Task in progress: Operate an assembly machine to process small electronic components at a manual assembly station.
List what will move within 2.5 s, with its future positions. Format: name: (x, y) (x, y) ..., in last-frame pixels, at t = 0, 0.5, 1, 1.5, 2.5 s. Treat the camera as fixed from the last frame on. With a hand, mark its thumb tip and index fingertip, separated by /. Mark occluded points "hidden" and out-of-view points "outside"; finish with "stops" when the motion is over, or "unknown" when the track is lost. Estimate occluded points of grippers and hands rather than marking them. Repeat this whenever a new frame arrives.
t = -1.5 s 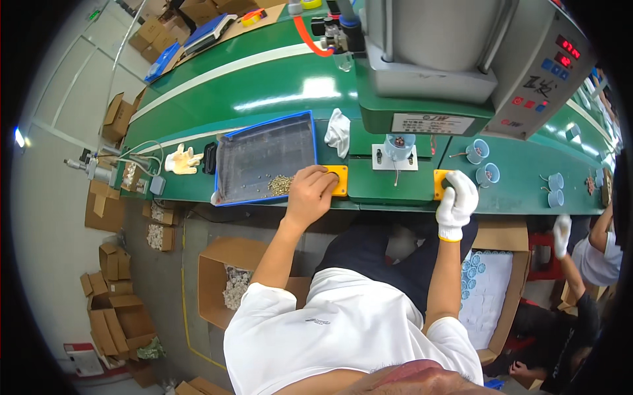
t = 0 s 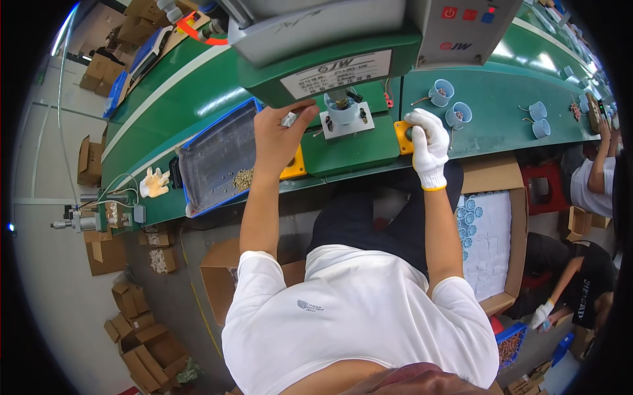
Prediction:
left hand: (314, 110)/(310, 103) (342, 103)/(333, 95) (293, 144)/(290, 136) (330, 120)/(328, 113) (342, 101)/(332, 93)

